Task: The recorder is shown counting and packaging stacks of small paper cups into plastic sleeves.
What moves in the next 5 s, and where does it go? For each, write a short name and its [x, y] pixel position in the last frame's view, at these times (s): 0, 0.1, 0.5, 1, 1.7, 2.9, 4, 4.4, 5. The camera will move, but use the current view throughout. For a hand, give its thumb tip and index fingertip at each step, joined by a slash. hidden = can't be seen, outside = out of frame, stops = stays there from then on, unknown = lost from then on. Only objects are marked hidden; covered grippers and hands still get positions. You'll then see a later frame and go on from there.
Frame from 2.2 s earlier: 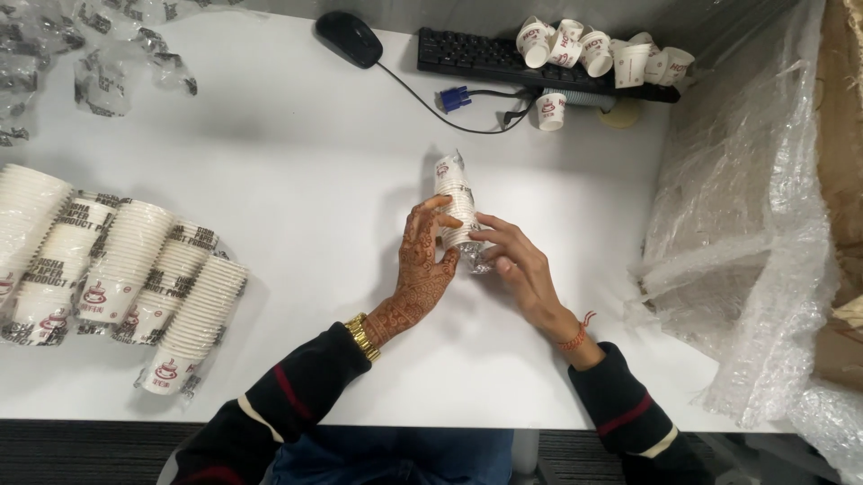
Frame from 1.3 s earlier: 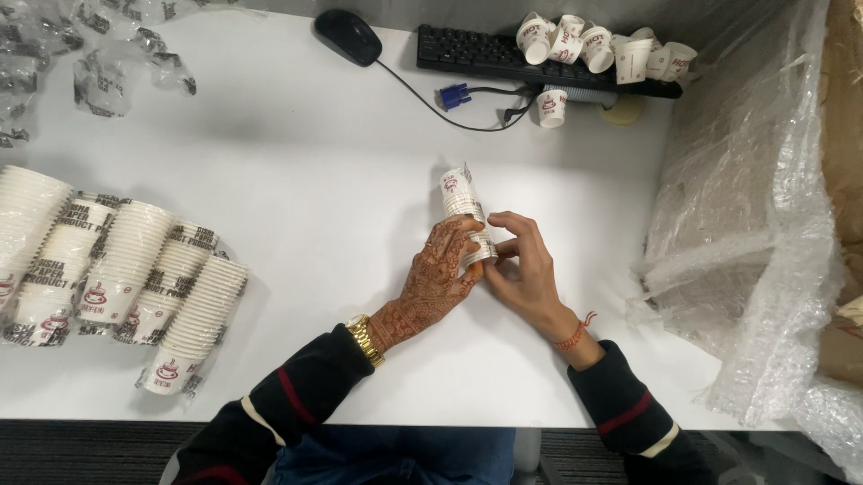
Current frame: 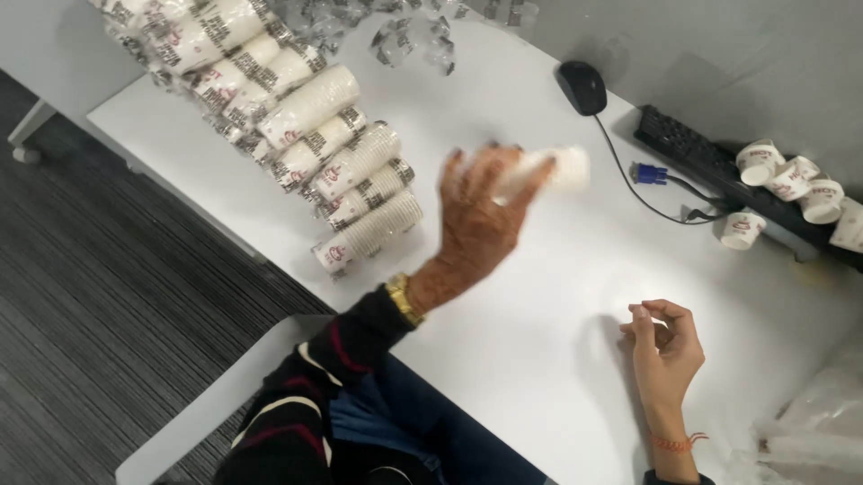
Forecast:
plastic-sleeved stack of paper cups: [539, 171] [445, 107] [222, 57] [226, 44] [226, 44] hidden hidden hidden hidden
small white paper cup: [740, 229] [740, 229] [740, 229] [740, 229] [740, 229] [757, 224] [582, 299] [583, 300] [572, 294]
left hand: [523, 190]/[547, 161] [425, 127]/[449, 86] [330, 65]/[289, 18] [276, 64]/[266, 6] [516, 172]/[511, 119] [600, 268]/[597, 222] [605, 331]/[596, 302] [604, 308]/[610, 295] [600, 253]/[591, 272]
right hand: [645, 312]/[650, 306] [636, 312]/[643, 306] [637, 312]/[643, 306] [639, 316]/[644, 310] [635, 308]/[637, 300] [733, 232]/[766, 242] [804, 259]/outside outside outside

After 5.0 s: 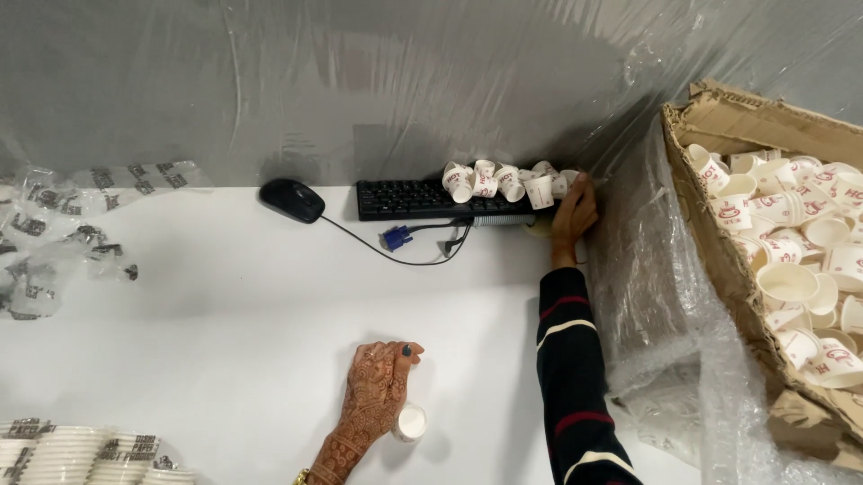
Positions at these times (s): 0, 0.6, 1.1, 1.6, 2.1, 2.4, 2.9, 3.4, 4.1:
small white paper cup: [458, 182] [458, 182] [458, 182] [384, 174] [335, 187] stops
small white paper cup: hidden hidden hidden [482, 204] [375, 264] stops
small white paper cup: hidden hidden hidden [497, 204] [416, 310] stops
small white paper cup: hidden hidden [482, 178] [423, 183] [408, 178] [408, 178] [408, 178] [408, 178] [397, 182]
small white paper cup: hidden hidden hidden hidden hidden hidden [479, 233] [448, 316] [448, 316]
small white paper cup: hidden hidden hidden [469, 253] [397, 263] stops
small white paper cup: hidden hidden hidden hidden [473, 151] [502, 183] [557, 243] stops
left hand: [407, 347]/[416, 357] [411, 348]/[418, 353] [413, 347]/[419, 348] [403, 335]/[403, 324] stops
right hand: [585, 175]/[584, 171] [581, 147]/[579, 164] [544, 161]/[573, 152] [492, 203]/[499, 184] [442, 157]/[462, 142] [442, 161]/[466, 156] [471, 231]/[470, 213] [442, 157]/[449, 143] [381, 177]/[412, 156]

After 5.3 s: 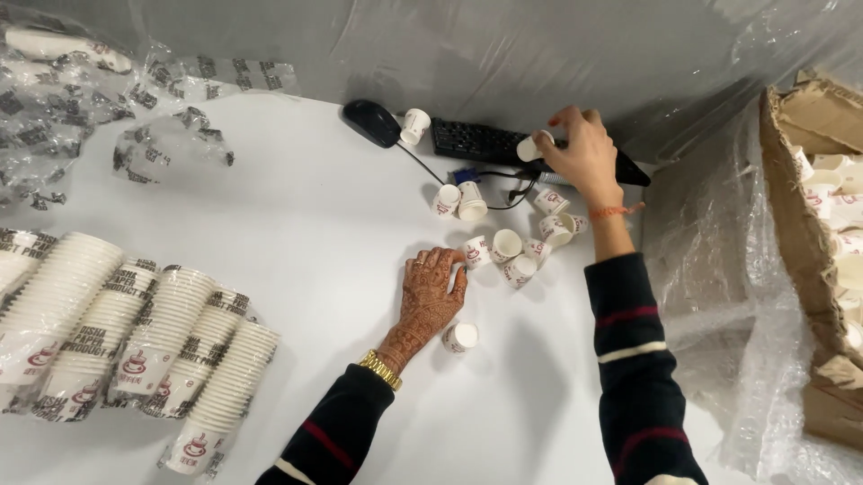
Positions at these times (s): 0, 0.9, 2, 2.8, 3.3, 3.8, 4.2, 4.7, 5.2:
small white paper cup: [475, 252] hidden [474, 262] [444, 252] [448, 254] [448, 257] [458, 287] [523, 347] [482, 364]
small white paper cup: [534, 147] [492, 251] [489, 260] [479, 272] [488, 329] [482, 354] [482, 354] [482, 354] [456, 357]
left hand: [462, 274]/[460, 261] [495, 299]/[472, 246] [476, 286]/[466, 246] [459, 263]/[441, 235] [467, 266]/[443, 237] [465, 267]/[445, 241] [464, 291]/[455, 257] [455, 275]/[450, 257] [445, 268]/[449, 259]
right hand: [528, 147]/[548, 133] [469, 266]/[482, 229] [478, 275]/[472, 243] [468, 297]/[466, 253] [486, 357]/[473, 314] [480, 310]/[481, 273] [467, 312]/[456, 257] [524, 371]/[494, 338] [493, 397]/[474, 366]

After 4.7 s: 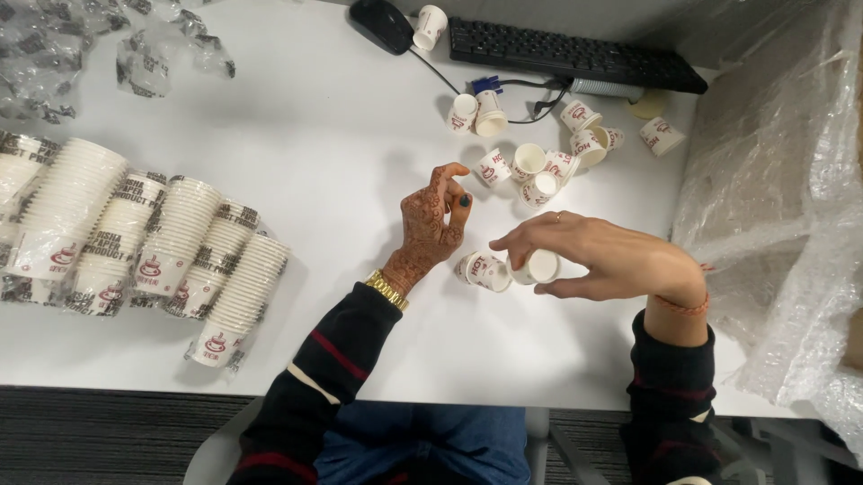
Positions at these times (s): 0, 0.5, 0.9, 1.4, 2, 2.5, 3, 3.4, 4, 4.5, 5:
small white paper cup: [468, 268] [468, 268] [453, 268] [463, 248] [459, 263] stops
small white paper cup: [537, 265] [491, 282] hidden hidden hidden hidden hidden hidden hidden hidden hidden
small white paper cup: [489, 272] [465, 274] hidden hidden hidden hidden hidden hidden hidden hidden hidden
small white paper cup: [541, 187] [541, 187] [541, 187] [541, 187] [541, 187] [541, 187] [541, 187] [534, 198] [483, 265] stops
small white paper cup: [492, 168] [492, 168] [492, 168] [492, 168] [492, 168] [506, 174] [477, 259] [477, 265] hidden hidden hidden
small white paper cup: [529, 160] [529, 160] [529, 160] [529, 160] [529, 160] [529, 160] [529, 160] [529, 160] [529, 160] [507, 178] [503, 192]
left hand: [470, 192]/[465, 172] [458, 183]/[464, 174] [451, 175]/[458, 169] [468, 180]/[465, 176] [460, 177]/[463, 174] [462, 184]/[460, 149] [463, 183]/[464, 162] [463, 184]/[465, 168] [466, 184]/[466, 171] [476, 195]/[473, 172] [471, 188]/[468, 169]
right hand: [537, 290]/[505, 255] [502, 315]/[483, 284] [478, 294]/[467, 274] [478, 262]/[462, 242] [498, 217]/[490, 187] [499, 194]/[513, 151] [472, 270]/[474, 244] [525, 214]/[526, 186] [473, 271]/[468, 225] [499, 192]/[495, 161] [490, 209]/[499, 185]

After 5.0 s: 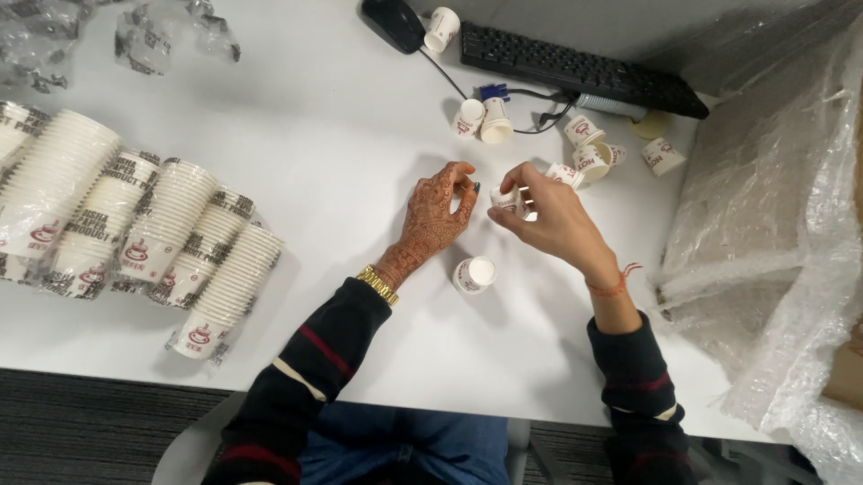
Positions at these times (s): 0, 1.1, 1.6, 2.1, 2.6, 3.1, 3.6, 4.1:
small white paper cup: [471, 278] [471, 278] [471, 278] [471, 278] [465, 233] [478, 224] [486, 218] [487, 223]
small white paper cup: [508, 199] [512, 184] [495, 189] [479, 178] [454, 169] [488, 192] [495, 212] [494, 215]
small white paper cup: [564, 176] [513, 177] [505, 179] [528, 196] [475, 223] hidden hidden hidden
small white paper cup: [495, 121] [495, 121] [495, 121] [495, 121] [495, 121] [495, 121] [495, 121] [475, 138]
left hand: [474, 193]/[472, 174] [490, 210]/[484, 177] [499, 229]/[488, 177] [493, 206]/[475, 172] [467, 190]/[453, 162] [485, 221]/[473, 183] [492, 241]/[486, 199] [477, 198]/[474, 175]
right hand: [493, 216]/[504, 192] [496, 201]/[513, 166] [480, 200]/[505, 165] [508, 208]/[540, 168] [464, 252]/[470, 212] [481, 235]/[472, 180] [484, 160]/[507, 114] [489, 153]/[510, 134]

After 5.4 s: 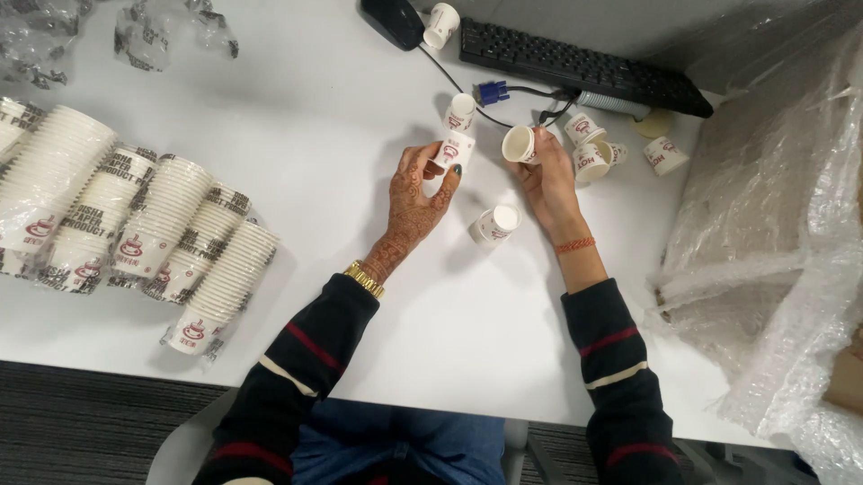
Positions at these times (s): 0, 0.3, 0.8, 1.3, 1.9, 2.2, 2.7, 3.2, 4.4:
small white paper cup: [488, 228] [488, 228] [501, 228] [512, 229] [492, 222] [492, 222] [492, 222] [495, 219] [485, 201]
small white paper cup: [453, 151] [487, 188] [522, 211] [523, 222] [500, 214] [500, 214] [500, 214] hidden hidden
small white paper cup: [523, 145] [519, 150] [517, 152] [517, 153] [505, 163] [515, 160] [535, 178] [504, 212] hidden
small white paper cup: hidden hidden hidden hidden [489, 165] [485, 154] [445, 177] [449, 179] [493, 194]
left hand: [461, 175]/[448, 145] [489, 212]/[469, 170] [515, 237]/[515, 190] [514, 251]/[511, 209] [489, 216]/[497, 182] [472, 211]/[478, 163] [453, 182]/[446, 160] [454, 205]/[448, 159] [502, 219]/[490, 181]
right hand: [543, 131]/[524, 133] [542, 133]/[522, 135] [538, 136]/[519, 135] [536, 138]/[521, 137] [500, 163]/[498, 148] [522, 148]/[510, 139] [547, 171]/[531, 151] [476, 218]/[493, 188] [567, 170]/[615, 141]

